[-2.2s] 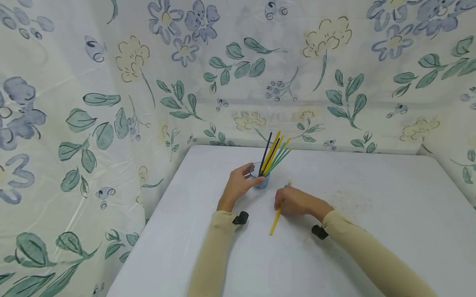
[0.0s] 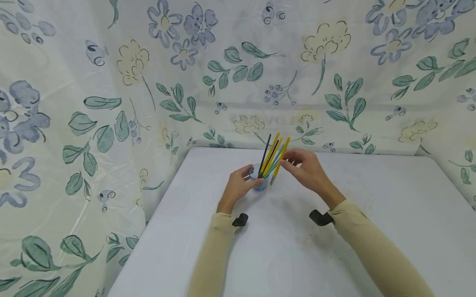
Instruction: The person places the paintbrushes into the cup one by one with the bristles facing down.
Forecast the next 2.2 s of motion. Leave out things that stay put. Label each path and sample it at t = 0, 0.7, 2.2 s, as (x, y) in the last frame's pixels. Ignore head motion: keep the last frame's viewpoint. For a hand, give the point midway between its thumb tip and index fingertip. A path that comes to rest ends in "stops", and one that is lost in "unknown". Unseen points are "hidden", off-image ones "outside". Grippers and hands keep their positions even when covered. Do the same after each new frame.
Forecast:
right hand: (267, 160) (265, 152) (260, 168)

